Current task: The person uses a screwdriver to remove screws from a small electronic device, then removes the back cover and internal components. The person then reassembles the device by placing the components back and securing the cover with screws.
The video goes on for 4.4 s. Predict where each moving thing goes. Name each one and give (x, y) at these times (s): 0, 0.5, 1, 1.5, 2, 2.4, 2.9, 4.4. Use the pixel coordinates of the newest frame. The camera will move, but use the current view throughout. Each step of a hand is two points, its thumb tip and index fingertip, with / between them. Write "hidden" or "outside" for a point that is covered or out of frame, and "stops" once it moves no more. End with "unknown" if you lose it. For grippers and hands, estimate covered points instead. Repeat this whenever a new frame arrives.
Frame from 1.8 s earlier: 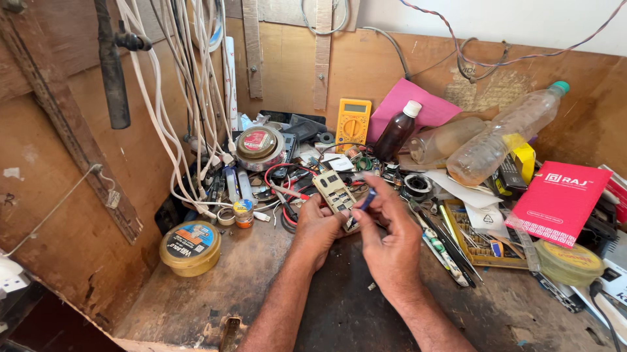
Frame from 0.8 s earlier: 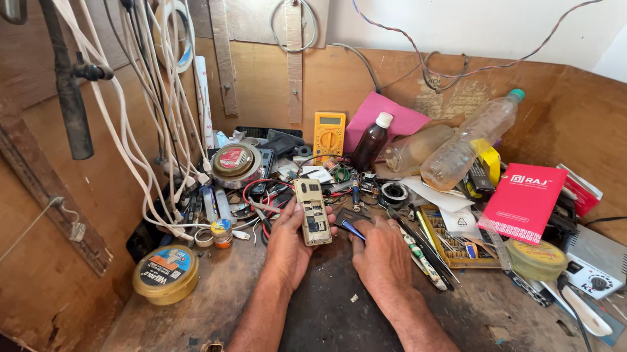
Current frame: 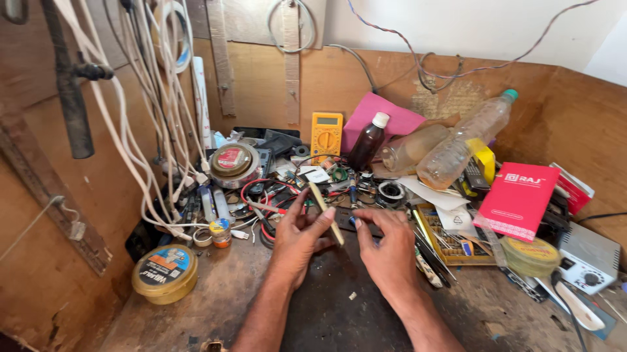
blue precision screwdriver: (355, 222) (364, 239) stops
pry tool with white and blue handle: (426, 267) (426, 267) (426, 267) (426, 267) (426, 267) (426, 267) (402, 241) (364, 226)
right hand: (359, 223)/(358, 214) (346, 244)/(343, 224) (349, 246)/(344, 221) (344, 233)/(341, 221) (340, 225)/(341, 219) (392, 222)/(394, 222) (409, 246)/(406, 236) (352, 238)/(374, 220)

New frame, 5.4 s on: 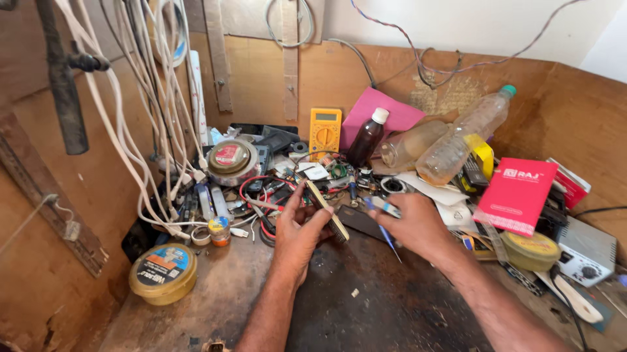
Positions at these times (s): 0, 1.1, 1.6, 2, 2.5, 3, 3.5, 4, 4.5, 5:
blue precision screwdriver: (386, 235) (415, 208) (411, 225) stops
pry tool with white and blue handle: (386, 206) (440, 206) (362, 222) (355, 224) (352, 222) (353, 225) (352, 227) (342, 221) (350, 222) (348, 223)
flat black phone cover: (362, 222) (408, 214) (411, 218) (414, 224) stops
left hand: (328, 211)/(306, 183) (331, 210)/(307, 183) (332, 210)/(306, 181) (333, 209)/(304, 182) (334, 209)/(305, 186) (334, 210)/(309, 183) (334, 210)/(309, 184) (330, 210)/(303, 182) (349, 237)/(303, 179) (355, 238)/(303, 177)
right hand: (374, 216)/(384, 217) (416, 217)/(443, 209) (366, 226)/(367, 217) (353, 228)/(354, 216) (353, 230)/(354, 218) (352, 226)/(354, 217) (353, 226)/(354, 217) (351, 229)/(351, 221) (354, 222)/(353, 220) (354, 223)/(353, 219)

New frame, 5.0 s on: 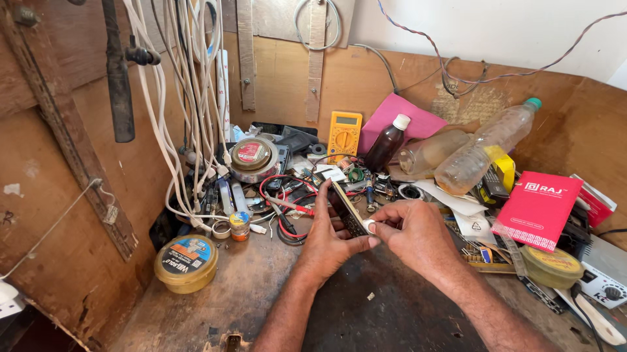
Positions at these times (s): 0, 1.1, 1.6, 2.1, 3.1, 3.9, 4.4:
pry tool with white and blue handle: (371, 227) (368, 223) (372, 225) (369, 220) (364, 221) (361, 216) (359, 215)
left hand: (375, 243)/(325, 180) (374, 236)/(323, 184) (378, 241)/(324, 181) (376, 239)/(325, 183) (370, 236)/(323, 185) (368, 230)/(325, 181) (368, 230)/(327, 182)
right hand: (375, 228)/(374, 224) (368, 228)/(369, 219) (370, 223)/(372, 225) (370, 222)/(371, 215) (367, 223)/(368, 215) (361, 215)/(362, 212) (362, 218)/(365, 210)

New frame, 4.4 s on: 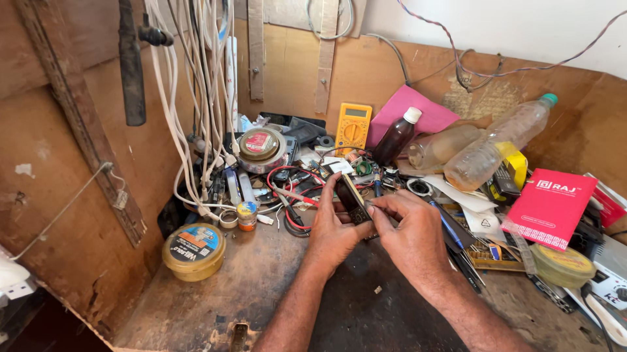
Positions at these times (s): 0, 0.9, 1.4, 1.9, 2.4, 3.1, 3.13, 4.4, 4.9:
pry tool with white and blue handle: (370, 207) (386, 219) (374, 210) (377, 206) (370, 203) (364, 196) (366, 196) (368, 206) (368, 200)
right hand: (373, 210)/(376, 202) (375, 209)/(376, 212) (373, 210)/(376, 208) (378, 207)/(383, 203) (372, 207)/(374, 200) (367, 194)/(369, 193) (367, 195)/(369, 194) (371, 211)/(372, 202) (369, 203)/(369, 195)

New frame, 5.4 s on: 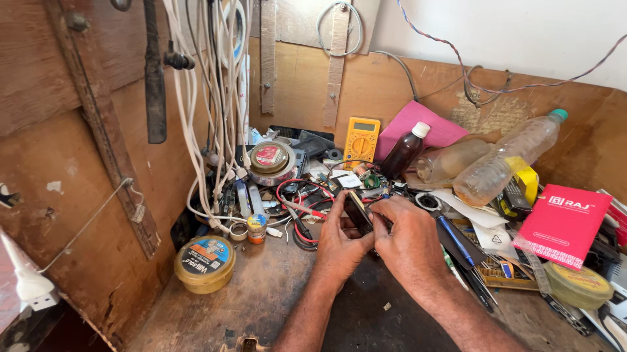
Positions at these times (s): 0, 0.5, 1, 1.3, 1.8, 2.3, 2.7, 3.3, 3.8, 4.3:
gold keypad mobile phone: (360, 219) (368, 224) (364, 224) (360, 223) (369, 226) (370, 226) (365, 223) (365, 225) (369, 227) (357, 218)
pry tool with white and blue handle: (372, 212) (389, 227) (374, 210) (366, 204) (387, 222) (370, 202) (364, 199) (366, 201) (383, 218) hidden
right hand: (374, 218)/(374, 208) (374, 212)/(375, 218) (371, 213)/(375, 206) (366, 207)/(368, 202) (371, 206)/(374, 210) (371, 202)/(374, 198) (366, 200)/(369, 197) (368, 204)/(371, 199) stops

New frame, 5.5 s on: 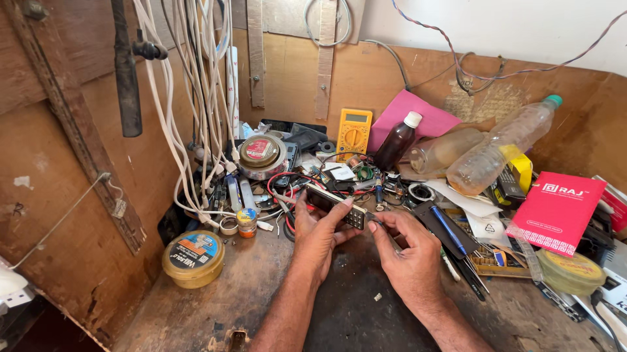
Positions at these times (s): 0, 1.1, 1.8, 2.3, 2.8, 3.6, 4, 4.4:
pry tool with white and blue handle: (373, 218) (386, 220) (384, 235) (389, 221) (373, 236) (376, 230) (378, 230) (384, 234)
left hand: (346, 202)/(318, 186) (344, 207)/(321, 179) (337, 200)/(341, 187) (346, 208)/(338, 187) (341, 206)/(328, 184) (350, 206)/(321, 178) (364, 218)/(322, 177) (364, 222)/(322, 180)
right hand: (374, 226)/(378, 214) (384, 224)/(388, 218) (360, 238)/(370, 229) (387, 224)/(383, 212) (374, 241)/(371, 228) (377, 239)/(379, 227) (379, 236)/(382, 224) (380, 235)/(383, 224)

